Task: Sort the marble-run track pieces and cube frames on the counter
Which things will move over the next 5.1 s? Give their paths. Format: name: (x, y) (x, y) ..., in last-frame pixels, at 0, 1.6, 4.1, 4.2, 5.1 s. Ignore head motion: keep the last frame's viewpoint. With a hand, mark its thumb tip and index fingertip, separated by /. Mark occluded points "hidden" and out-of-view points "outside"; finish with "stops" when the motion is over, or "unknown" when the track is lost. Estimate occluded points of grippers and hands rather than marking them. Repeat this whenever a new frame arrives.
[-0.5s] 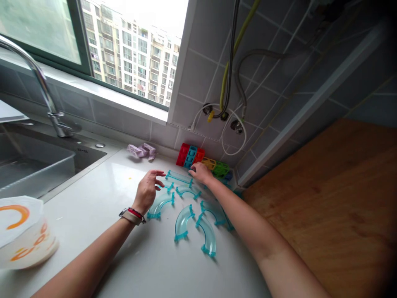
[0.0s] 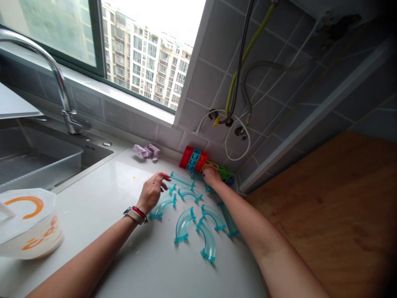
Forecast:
left hand: (163, 173)/(170, 178) (159, 201)/(152, 193) (195, 165)/(198, 151) stops

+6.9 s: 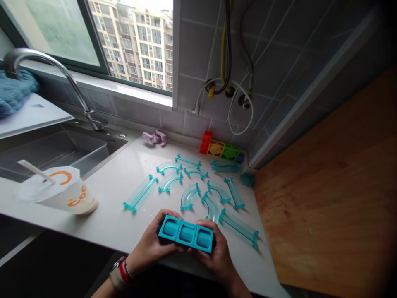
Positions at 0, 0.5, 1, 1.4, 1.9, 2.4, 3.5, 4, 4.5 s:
blue cube frame: (170, 228) (170, 232) (171, 233) (172, 228) (172, 226) (178, 223) (161, 206) (159, 208) (153, 215)
blue cube frame: (187, 234) (187, 235) (188, 234) (189, 230) (190, 227) (194, 226) (196, 223) (190, 228) (190, 228)
blue cube frame: (204, 239) (205, 238) (206, 234) (205, 231) (206, 230) (210, 229) (212, 229) (206, 233) (206, 233)
red cube frame: hidden hidden hidden (170, 248) (171, 248) (173, 244) (164, 224) (158, 227) (152, 240)
red cube frame: hidden hidden hidden (186, 252) (186, 250) (189, 247) (191, 241) (185, 239) (185, 240)
red cube frame: hidden hidden hidden (200, 254) (201, 254) (203, 251) (204, 247) hidden hidden
left hand: (182, 247)/(175, 221) (182, 248)/(174, 225) (181, 257)/(178, 226) (182, 247)/(180, 218) (182, 246)/(182, 221) (181, 237)/(182, 218) (162, 210)/(168, 206) (160, 210)/(165, 207) (158, 219)/(160, 209)
right hand: (191, 250)/(198, 227) (190, 255)/(198, 227) (190, 253)/(202, 219) (193, 247)/(207, 210) (194, 244)/(207, 210) (198, 240)/(210, 210) (200, 238)/(216, 210) (192, 244)/(208, 213) (193, 245)/(210, 213)

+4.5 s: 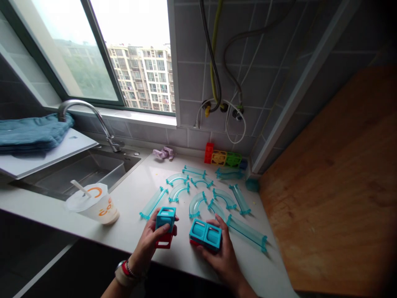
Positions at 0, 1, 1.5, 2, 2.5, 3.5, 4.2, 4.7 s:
blue cube frame: (166, 219) (223, 270) (257, 200) (252, 202) (257, 201) stops
red cube frame: (165, 238) (185, 275) (161, 263) (160, 239) (158, 174) (165, 182) stops
red cube frame: (195, 243) (197, 242) (197, 242) (197, 242) (197, 242) (199, 244) (199, 258) (202, 255)
red cube frame: hidden (211, 247) (211, 247) (211, 247) (211, 247) (211, 250) (215, 262) (216, 259)
left hand: (170, 222)/(171, 215) (192, 295)/(200, 251) (174, 270)/(168, 268) (167, 243)/(161, 242) (167, 171)/(159, 174) (210, 257)/(213, 223) (201, 228)/(200, 218) (205, 229)/(201, 218)
right hand: (202, 247)/(216, 218) (227, 285)/(225, 250) (253, 198)/(261, 190) (247, 200)/(252, 192) (225, 258)/(231, 235) (214, 252)/(219, 226) (221, 244)/(220, 224) (221, 243)/(221, 223)

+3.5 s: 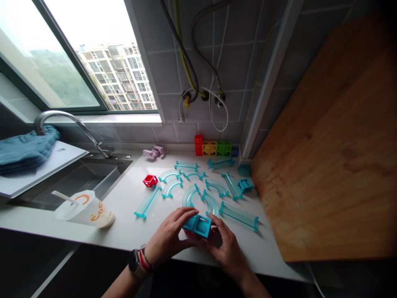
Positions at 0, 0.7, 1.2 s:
red cube frame: (190, 234) (192, 247) (194, 244)
red cube frame: (202, 238) (207, 248) (208, 245)
left hand: (199, 245)/(200, 213) (190, 219)/(192, 210) (194, 220)/(192, 209)
right hand: (205, 240)/(208, 215) (210, 231)/(211, 213) (210, 231)/(212, 212)

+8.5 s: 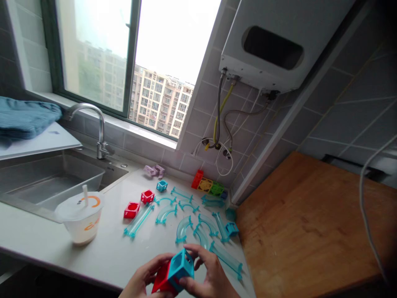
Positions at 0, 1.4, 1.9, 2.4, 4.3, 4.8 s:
blue cube frame: (182, 268) (193, 188) (193, 190) stops
red cube frame: (164, 280) (164, 247) (162, 243) (163, 241) (161, 245) (161, 245)
orange two-cube frame stack: (197, 182) (197, 182) (197, 182) (197, 182) (196, 180) (190, 186)
left hand: (172, 294)/(178, 259) (159, 249)/(172, 236) (167, 252)/(173, 231) (162, 233)/(166, 239) (160, 228)/(161, 236) (161, 224)/(162, 228)
right hand: (183, 287)/(185, 247) (196, 184)/(198, 183) unknown

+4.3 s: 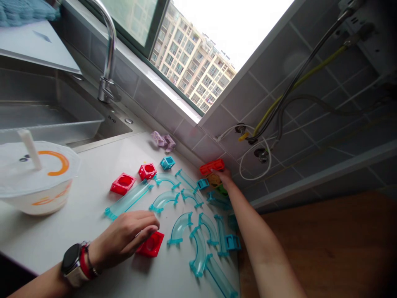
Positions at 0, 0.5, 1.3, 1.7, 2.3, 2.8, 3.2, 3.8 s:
orange cube frame: (219, 165) (218, 173) (210, 218) (207, 236) (245, 216) (214, 193) (197, 172) (192, 170)
orange two-cube frame stack: (207, 169) (203, 177) (178, 222) (173, 234) (158, 210) (125, 185) (144, 190) (164, 200)
left hand: (154, 227)/(153, 237) (157, 221)/(156, 225) (185, 227)/(189, 200) (176, 242)/(185, 223) (164, 208)/(171, 188) (116, 167)/(144, 166) (140, 175)/(156, 167) (170, 192)/(177, 186)

